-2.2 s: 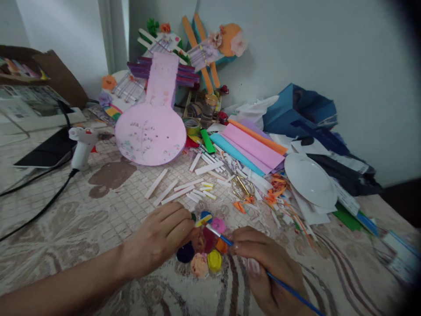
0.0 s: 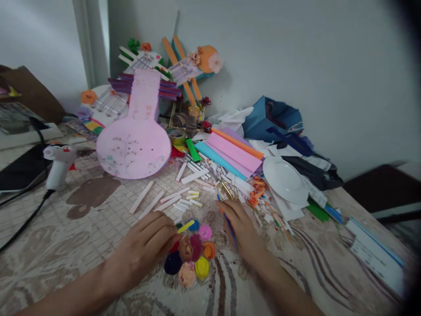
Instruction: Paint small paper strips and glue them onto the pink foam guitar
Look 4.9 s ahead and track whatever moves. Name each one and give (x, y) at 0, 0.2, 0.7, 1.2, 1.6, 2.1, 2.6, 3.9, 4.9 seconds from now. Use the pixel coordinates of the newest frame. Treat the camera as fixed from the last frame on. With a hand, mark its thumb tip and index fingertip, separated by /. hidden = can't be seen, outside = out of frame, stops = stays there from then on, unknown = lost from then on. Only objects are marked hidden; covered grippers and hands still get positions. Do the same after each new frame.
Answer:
blue paintbrush: (228, 223) (221, 214) (214, 213) (214, 213) (214, 213) (214, 213) (214, 213) (215, 214) (238, 226)
small yellow-painted paper strip: (185, 226) (186, 227) (185, 224) (182, 212) (181, 213) (181, 218) (181, 220) (185, 221) (183, 217)
gold-handled scissors: (225, 189) (225, 189) (225, 188) (241, 181) (231, 221) (222, 226) (222, 224) (238, 194) (238, 194)
left hand: (175, 236)/(179, 238) (176, 235)/(180, 237) (174, 232)/(179, 235) (168, 218)/(171, 224) (168, 217)/(171, 220) (169, 222)/(174, 223) stops
right hand: (228, 219)/(216, 203) (224, 215)/(209, 201) (230, 193)/(227, 186) (239, 187)/(239, 180) (226, 233)/(232, 221) (224, 246)/(231, 227) (222, 240)/(232, 224) (215, 207)/(215, 198) (230, 209)/(230, 208)

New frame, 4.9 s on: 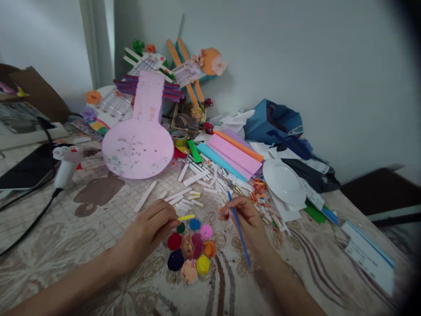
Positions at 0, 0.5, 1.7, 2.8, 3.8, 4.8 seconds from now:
blue paintbrush: (238, 226) (254, 224) (230, 259) (224, 259) (219, 262) (221, 263)
left hand: (175, 222)/(178, 226) (174, 218)/(176, 222) (179, 227)/(179, 226) stops
right hand: (231, 210)/(231, 210) (247, 216)/(240, 217) (224, 254)/(212, 243) (220, 255)/(207, 242) (217, 263)/(203, 251) (217, 259)/(202, 251)

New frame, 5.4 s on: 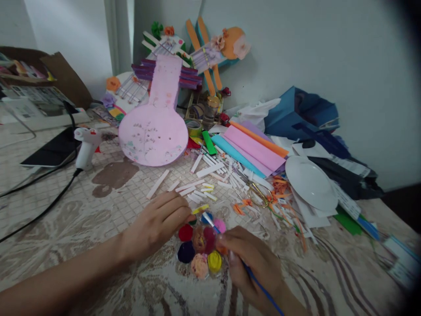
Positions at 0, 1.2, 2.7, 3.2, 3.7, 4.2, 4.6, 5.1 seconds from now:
blue paintbrush: (242, 262) (267, 252) (243, 257) (272, 224) (279, 223) (283, 223) (283, 224) (277, 209)
small yellow-painted paper strip: (200, 209) (196, 198) (198, 201) (201, 181) (213, 176) (212, 189) (214, 207) (214, 207)
left hand: (192, 219)/(191, 220) (189, 196)/(185, 211) (193, 200)/(187, 212) (198, 186)/(193, 196) (211, 176)/(206, 182) (209, 192)/(203, 199) (208, 202)/(203, 203) (189, 201)/(191, 205)
right hand: (234, 258)/(220, 244) (254, 248)/(244, 235) (232, 243)/(218, 235) (258, 210)/(249, 205) (264, 208)/(255, 205) (266, 208)/(258, 203) (267, 207)/(258, 203) (264, 204)/(254, 203)

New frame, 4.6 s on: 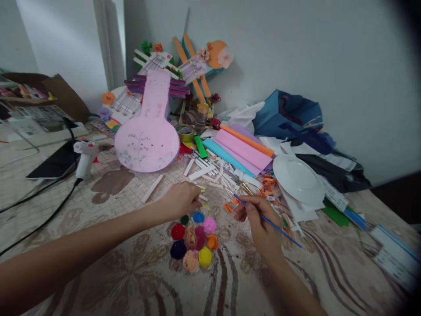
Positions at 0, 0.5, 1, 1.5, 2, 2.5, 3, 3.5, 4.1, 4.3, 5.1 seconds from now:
blue paintbrush: (262, 218) (257, 204) (246, 204) (247, 205) (242, 209) (241, 212) (238, 223) (235, 225) (240, 222) (242, 219) (220, 259)
small paper strip: hidden hidden hidden hidden hidden (187, 195) (190, 204) (191, 209) (191, 210) (189, 207) (186, 210)
left hand: (199, 202)/(194, 204) (180, 202)/(182, 207) (173, 209)/(177, 210) (183, 200)/(184, 201) (183, 201)/(184, 202) (184, 202)/(184, 204) (185, 210)/(185, 208) (186, 214)/(186, 213) (186, 214)/(186, 215) (182, 210)/(184, 210) (178, 212)/(179, 217)
right hand: (248, 203)/(241, 200) (246, 200)/(238, 200) (242, 199)/(234, 206) (242, 199)/(235, 206) (238, 206)/(232, 210) (237, 208)/(233, 213) (230, 225)/(229, 232) (227, 227)/(226, 236) (234, 218)/(231, 228) (241, 217)/(234, 219) (216, 254)/(201, 241)

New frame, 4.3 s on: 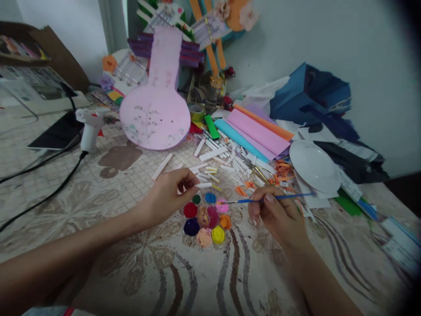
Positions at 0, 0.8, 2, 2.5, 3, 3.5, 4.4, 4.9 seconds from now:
blue paintbrush: (264, 199) (245, 237) (253, 234) (247, 235) (236, 235) (239, 233) (247, 231) (237, 231)
left hand: (196, 188)/(198, 188) (193, 189)/(194, 194) (192, 190)/(193, 195) (191, 191)/(193, 195) (191, 191)/(192, 195) (190, 190)/(192, 195) stops
right hand: (263, 198)/(254, 199) (237, 232)/(224, 218) (237, 228)/(226, 213) (235, 229)/(224, 214) (232, 230)/(219, 219) (234, 229)/(222, 216) (233, 225)/(222, 213) (232, 228)/(219, 215)

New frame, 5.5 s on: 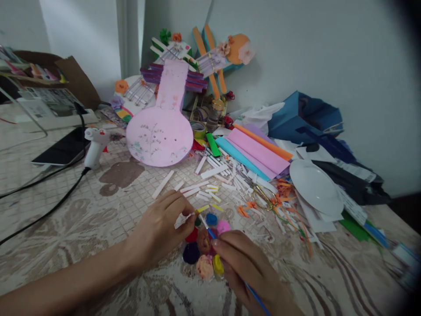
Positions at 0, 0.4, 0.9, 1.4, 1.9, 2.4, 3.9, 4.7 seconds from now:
blue paintbrush: (235, 266) (239, 264) (254, 261) (241, 264) (249, 262) (245, 263) (253, 260) (238, 265)
right hand: (231, 262)/(216, 249) (233, 262)/(221, 245) (239, 254)/(228, 239) (233, 257)/(222, 240) (235, 254)/(223, 239) (235, 258)/(223, 241) (238, 253)/(229, 236) (230, 262)/(218, 244)

